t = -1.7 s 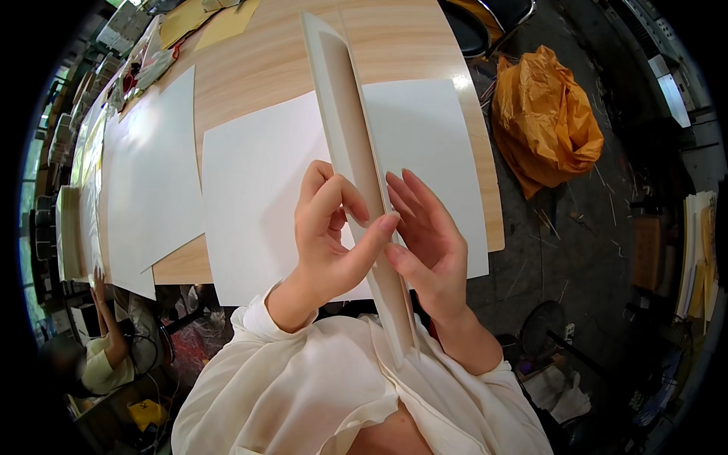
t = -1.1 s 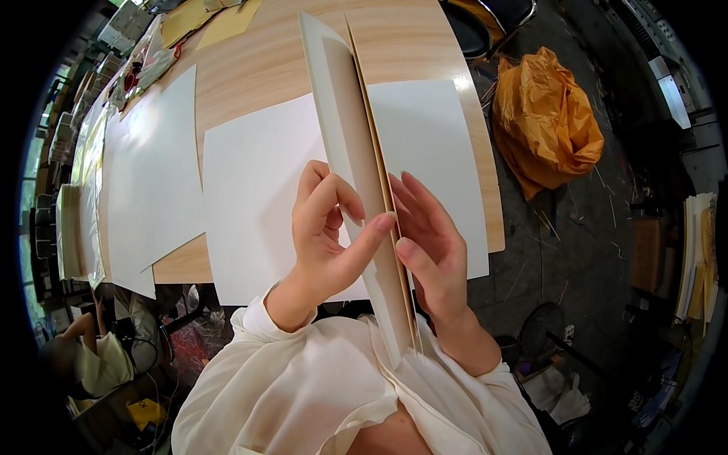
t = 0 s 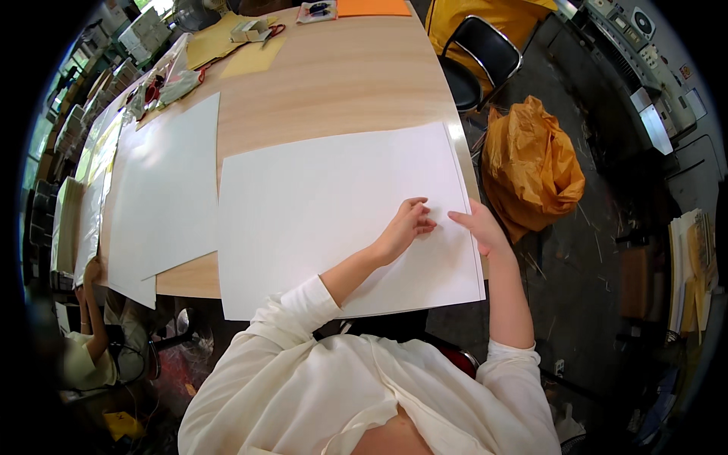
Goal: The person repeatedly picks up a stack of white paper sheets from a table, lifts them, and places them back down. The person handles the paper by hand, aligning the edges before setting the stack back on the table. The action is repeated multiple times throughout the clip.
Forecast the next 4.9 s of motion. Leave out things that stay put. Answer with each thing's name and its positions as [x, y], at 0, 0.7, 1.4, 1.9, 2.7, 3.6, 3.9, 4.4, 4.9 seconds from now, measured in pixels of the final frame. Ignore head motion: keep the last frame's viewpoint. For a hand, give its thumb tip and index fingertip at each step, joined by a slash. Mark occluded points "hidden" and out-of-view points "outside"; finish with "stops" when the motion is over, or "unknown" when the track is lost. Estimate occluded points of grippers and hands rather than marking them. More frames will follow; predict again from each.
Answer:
batch of white paper sheets: [347, 216] [336, 223] [315, 173] [316, 166] [143, 181] [242, 149] stops
left hand: [421, 205]/[426, 198] [220, 218]/[218, 208] [217, 230]/[210, 218] [240, 228]/[239, 222] [153, 240]/[158, 239] [270, 229]/[262, 214] [436, 243]/[446, 237] [440, 218]/[440, 209] [425, 205]/[415, 209]
right hand: [453, 213]/[447, 202] [504, 238]/[502, 219] [499, 211]/[518, 185] [489, 213]/[498, 193] [378, 152]/[383, 123] [473, 261]/[482, 240] [453, 269]/[475, 252] [458, 274]/[476, 255] [414, 305]/[429, 260]

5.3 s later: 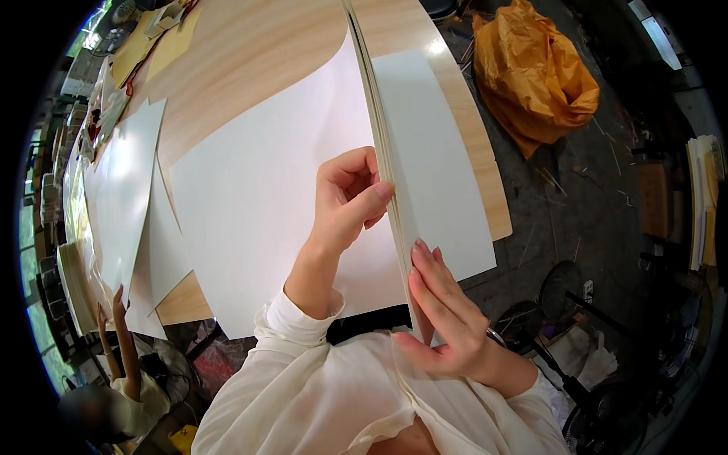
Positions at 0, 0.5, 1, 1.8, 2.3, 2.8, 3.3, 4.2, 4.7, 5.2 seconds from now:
left hand: [389, 183]/[377, 191] [380, 181]/[351, 163] [392, 188]/[355, 162] [388, 213]/[351, 175] [381, 209]/[348, 175] [381, 210]/[347, 176] [381, 210]/[350, 174] stops
right hand: [398, 329]/[415, 267] [441, 313]/[461, 247] [402, 262]/[413, 193] [396, 295]/[409, 204] stops

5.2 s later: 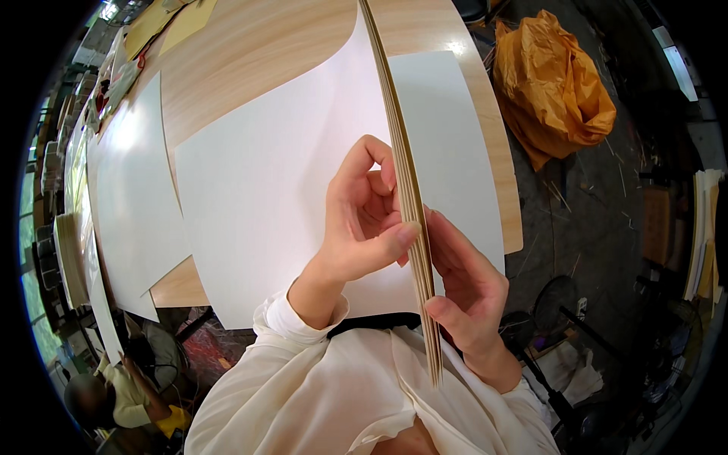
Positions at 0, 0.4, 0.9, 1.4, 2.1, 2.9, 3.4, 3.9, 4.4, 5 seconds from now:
left hand: [417, 221]/[385, 177] [423, 223]/[387, 179] [420, 227]/[381, 179] [392, 281]/[406, 218] [428, 235]/[453, 188] [424, 238]/[446, 195] [412, 267]/[435, 220] [409, 277]/[435, 228] [407, 275]/[434, 230] [388, 134]/[354, 104]
right hand: [422, 301]/[436, 212] [428, 297]/[436, 213] [431, 298]/[439, 215] [440, 257]/[454, 207] [478, 231]/[503, 199] [480, 233]/[517, 193] [437, 298]/[440, 239] [443, 297]/[443, 245] [445, 297]/[448, 233] [467, 170]/[460, 152]

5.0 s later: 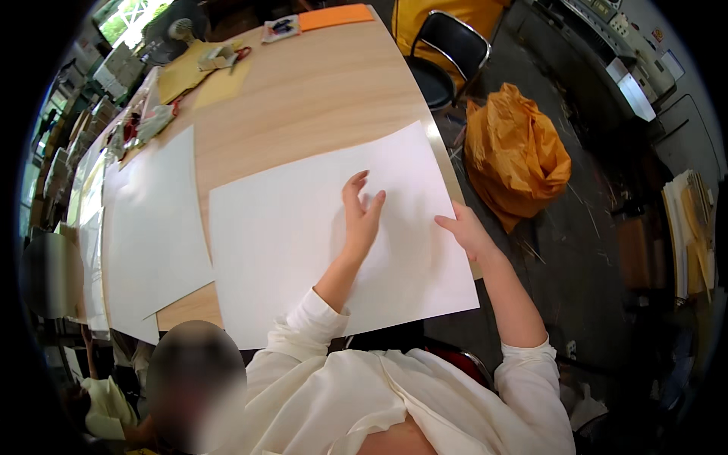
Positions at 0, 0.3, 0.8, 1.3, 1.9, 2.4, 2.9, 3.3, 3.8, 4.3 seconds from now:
batch of white paper sheets: [330, 237] [348, 219] [305, 159] [266, 165] [160, 207] [157, 216] [158, 209] stops
left hand: [380, 195]/[357, 175] [224, 213]/[197, 209] [187, 260]/[186, 254] [194, 278]/[196, 272] [162, 276]/[166, 275] [170, 273]/[164, 295] [418, 231]/[423, 220] [418, 222]/[425, 213] [412, 217]/[401, 220] [410, 221]/[397, 224]
right hand: [434, 218]/[429, 208] [474, 228]/[466, 215] [496, 208]/[499, 189] [421, 146]/[424, 119] [382, 207]/[384, 188] [426, 233]/[428, 212] [441, 261]/[463, 242] [444, 265]/[463, 244] [418, 303]/[422, 256] [416, 269]/[429, 226]

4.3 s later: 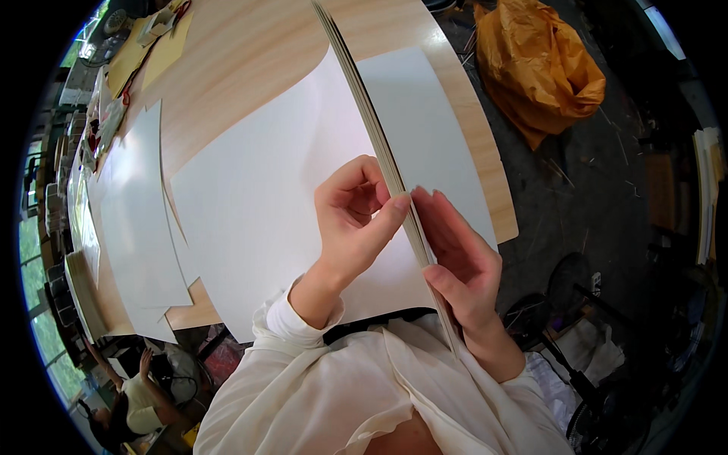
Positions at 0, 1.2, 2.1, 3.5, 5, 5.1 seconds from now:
batch of white paper sheets: [301, 199] [293, 194] stops
left hand: [404, 196]/[383, 202] [405, 216]/[376, 222] [409, 233]/[370, 233] [402, 235]/[367, 236] [395, 232]/[364, 237] [395, 231]/[364, 237]
right hand: [421, 269]/[437, 193] [411, 283]/[424, 199] [411, 302]/[423, 207] [406, 307]/[420, 209] unknown

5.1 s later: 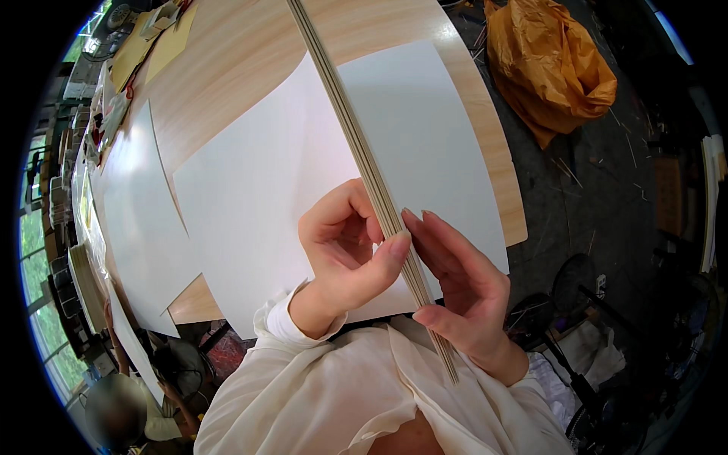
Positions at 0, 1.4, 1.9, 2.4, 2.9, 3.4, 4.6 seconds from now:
batch of white paper sheets: [293, 188] [275, 209] [273, 204] [276, 204] [274, 206] [275, 206] [307, 209]
left hand: [404, 236]/[372, 241] [394, 239]/[371, 249] [388, 261]/[362, 262] [385, 261]/[363, 264] [386, 257]/[364, 262] [390, 259]/[369, 263] [394, 223]/[403, 212]

